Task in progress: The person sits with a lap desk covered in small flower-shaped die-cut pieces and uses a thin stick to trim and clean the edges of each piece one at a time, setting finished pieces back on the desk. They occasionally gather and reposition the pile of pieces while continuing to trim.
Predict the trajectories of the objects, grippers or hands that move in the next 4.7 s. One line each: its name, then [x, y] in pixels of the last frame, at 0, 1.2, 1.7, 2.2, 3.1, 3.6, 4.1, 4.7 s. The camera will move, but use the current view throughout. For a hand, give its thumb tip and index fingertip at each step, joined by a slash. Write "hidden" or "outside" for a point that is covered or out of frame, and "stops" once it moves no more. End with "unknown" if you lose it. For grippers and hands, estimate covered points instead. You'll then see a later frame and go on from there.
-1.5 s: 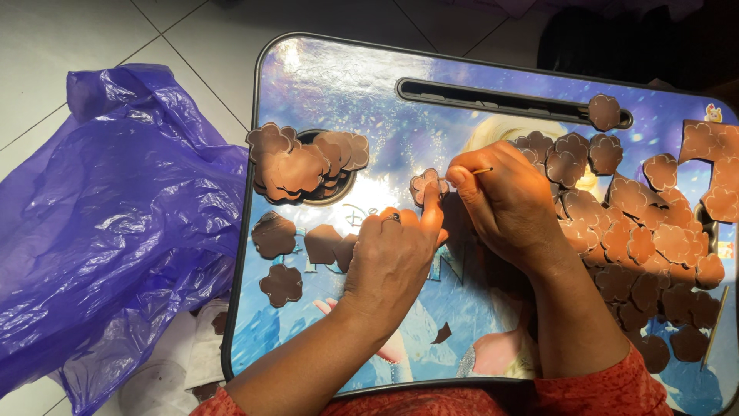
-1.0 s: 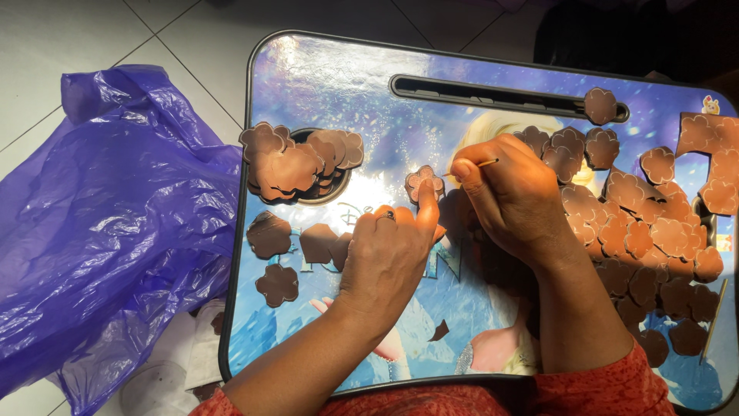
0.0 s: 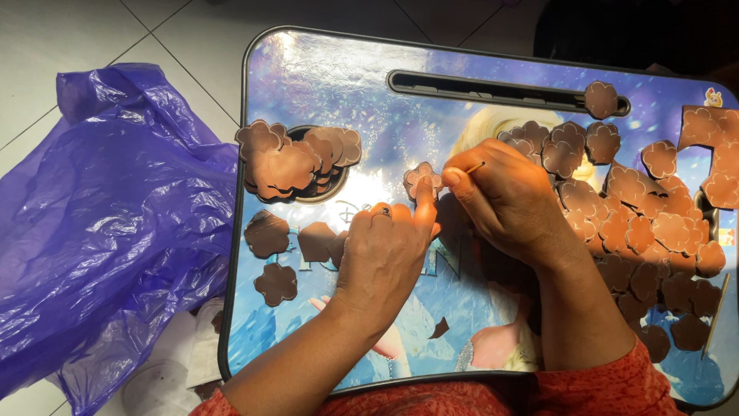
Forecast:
thin wooden stick: [471, 169] [458, 184] [465, 181] [449, 182] [443, 187] [507, 136] [447, 168] [450, 169]
small flower-shaped template: [421, 180] [419, 177] [420, 180] [418, 178] [418, 177] [424, 179] [383, 157] [389, 169]
brown cut-out piece: [418, 184] [418, 178] [417, 182] [416, 180] [417, 179] [495, 157] [424, 186] [422, 189]
left hand: [435, 228]/[423, 178] [398, 213]/[417, 179] [450, 258]/[405, 220] [450, 259]/[402, 249] [447, 256]/[404, 195] [429, 194]/[413, 161] [393, 164]/[380, 146] [397, 173]/[390, 143]
right hand: [448, 176]/[453, 180] [431, 190]/[430, 190] [437, 179]/[439, 186] [423, 182]/[426, 183] [416, 187]/[421, 193] [512, 138]/[487, 133] [430, 216]/[437, 164] [423, 204]/[437, 172]

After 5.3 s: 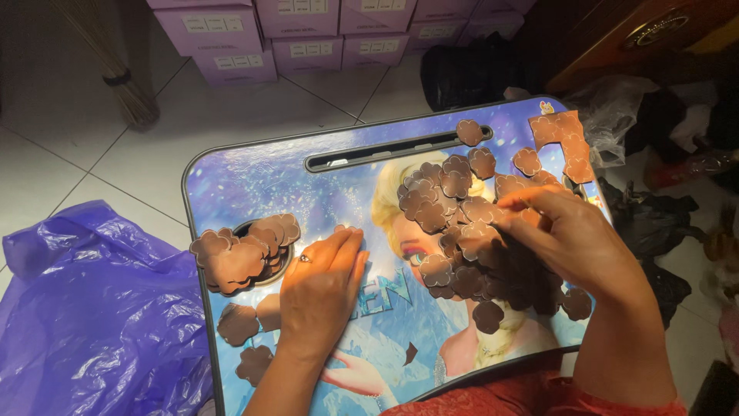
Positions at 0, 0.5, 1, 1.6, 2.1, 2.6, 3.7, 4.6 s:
thin wooden stick: [447, 185] [496, 160] [444, 236] [268, 230] [244, 256] [239, 257] hidden hidden
round brown flower-outlined piece: [469, 132] [481, 147] hidden hidden hidden hidden hidden hidden
Frozen-print lap desk: [404, 257] [404, 257] [404, 257] [404, 257] [404, 257] [404, 257] [404, 257] [392, 233]
left hand: [364, 258]/[357, 233] [385, 264]/[377, 236] [384, 272]/[377, 238] [184, 341]/[165, 321] outside/[222, 408] [253, 404]/[241, 382] [302, 343]/[297, 316] [392, 172]/[359, 117]
right hand: [511, 217]/[512, 203] [489, 170]/[483, 143] [445, 238]/[433, 209] [263, 253]/[259, 209] [236, 278]/[225, 234] [226, 273]/[221, 230] [596, 296]/[584, 288] [616, 230]/[593, 242]

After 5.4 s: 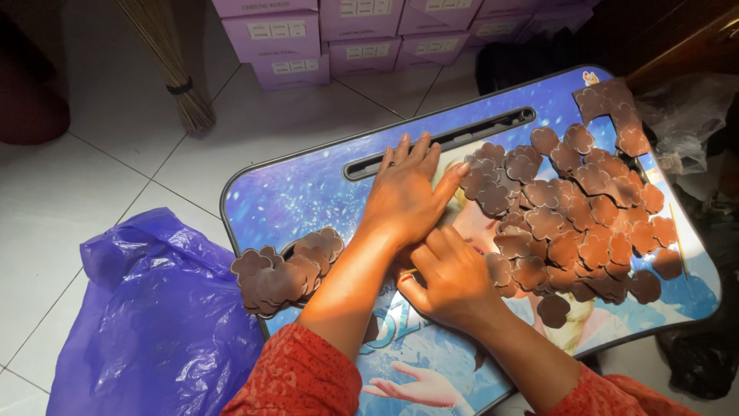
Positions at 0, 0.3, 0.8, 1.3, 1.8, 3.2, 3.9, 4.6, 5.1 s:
thin wooden stick: hidden [411, 275] [416, 267] [453, 253] [476, 230] [448, 221] [468, 202] [483, 168] [492, 171]
small flower-shaped template: hidden hidden hidden hidden hidden hidden [439, 229] [439, 194] [444, 193]
brown cut-out piece: hidden hidden hidden hidden [315, 263] [427, 251] [439, 246] [436, 214] [449, 219]
Frozen-print lap desk: [464, 248] [468, 249] [487, 241] [502, 231] stops
left hand: [458, 165]/[432, 142] [464, 170]/[433, 147] [475, 170]/[440, 139] [448, 176]/[432, 136] [332, 267]/[294, 241] [408, 240]/[403, 216] [425, 246]/[405, 209] [409, 212]/[405, 167] [447, 238]/[432, 176]
right hand: [403, 273]/[409, 257] [405, 277]/[415, 266] [417, 271]/[423, 255] [444, 257]/[445, 232] [467, 239]/[465, 210] [457, 230]/[457, 220] [466, 223]/[460, 220] [458, 186]/[451, 181] [466, 187]/[459, 180]

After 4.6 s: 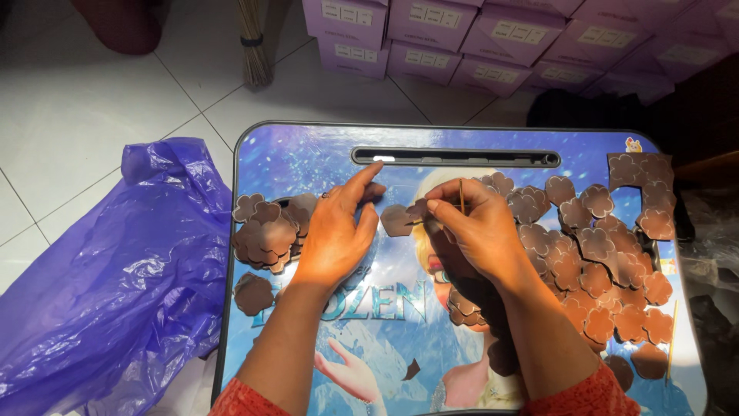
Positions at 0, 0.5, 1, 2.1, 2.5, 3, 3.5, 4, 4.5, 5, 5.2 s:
thin wooden stick: [462, 196] [467, 201] [447, 211] [438, 216] [443, 218] [442, 217] [443, 217] [468, 216] [438, 232] [432, 237] [429, 240]
small flower-shaped template: [420, 210] [423, 209] [409, 228] stops
brown cut-out piece: [396, 221] [406, 230] stops
left hand: [372, 210]/[382, 167] [397, 247]/[402, 183] [397, 243]/[401, 184] [400, 233]/[402, 190] [400, 231]/[402, 195] [405, 264]/[407, 224] [431, 291]/[407, 227] [426, 292]/[408, 244] [405, 291]/[395, 290] [404, 297]/[395, 296] [405, 299]/[396, 299]
right hand: [431, 205]/[429, 199] [436, 207]/[435, 200] [422, 222]/[419, 221] [427, 232]/[426, 223] [427, 233]/[427, 223] [426, 230]/[427, 223] [428, 228]/[430, 227] [446, 218]/[435, 215] [414, 228]/[417, 231] [408, 234]/[411, 235] [407, 237]/[411, 239]

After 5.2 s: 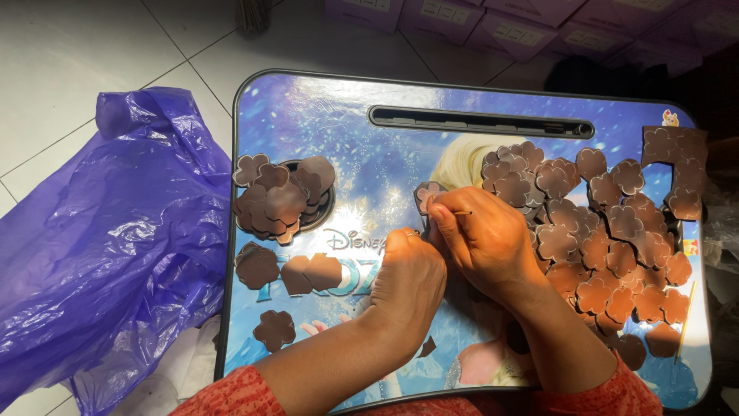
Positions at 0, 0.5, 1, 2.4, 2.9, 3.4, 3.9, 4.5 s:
thin wooden stick: [458, 213] [461, 202] [458, 205] [457, 196] [464, 188] [473, 182] [468, 185] [476, 180]
left hand: [419, 273]/[408, 273] [425, 269]/[411, 262] [417, 273]/[407, 269] [437, 271]/[410, 263] [432, 266]/[413, 249] [446, 269]/[424, 214] [444, 269]/[419, 222] [443, 254]/[427, 200]
right hand: [434, 208]/[438, 210] [439, 197]/[438, 201] [434, 199]/[437, 203] [437, 189]/[433, 195] [443, 182]/[442, 182] [450, 177]/[449, 177] [445, 180]/[445, 180] [463, 174]/[458, 176]

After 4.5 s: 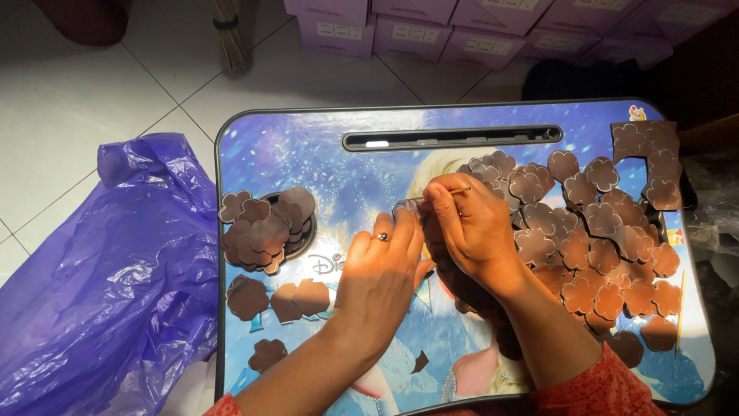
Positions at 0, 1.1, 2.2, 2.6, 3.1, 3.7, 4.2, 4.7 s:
thin wooden stick: [448, 193] [454, 205] [441, 219] [439, 222] [438, 218] [438, 213] [556, 190] [477, 204]
small flower-shaped template: [406, 210] [414, 215] [412, 215] [411, 215] [415, 219] [415, 216] [527, 192] [443, 206]
brown cut-out piece: [405, 211] [413, 216] [412, 217] [411, 217] [415, 223] [413, 220] [527, 195] hidden
brown polygonal piece: [297, 203] [297, 203] [297, 203] [297, 203] [297, 203] [296, 204] [351, 221] [407, 239]
left hand: [429, 267]/[406, 216] [424, 270]/[414, 208] [401, 232]/[408, 218] [403, 230]/[407, 217] [400, 227]/[412, 213] [285, 201]/[267, 188] [325, 202]/[307, 192] [389, 219]/[385, 197]
right hand: [435, 188]/[431, 191] [434, 206]/[438, 205] [422, 222]/[426, 221] [418, 224]/[423, 222] [446, 206]/[437, 204] [417, 220]/[427, 203] [533, 206]/[534, 204] [460, 207]/[457, 198]

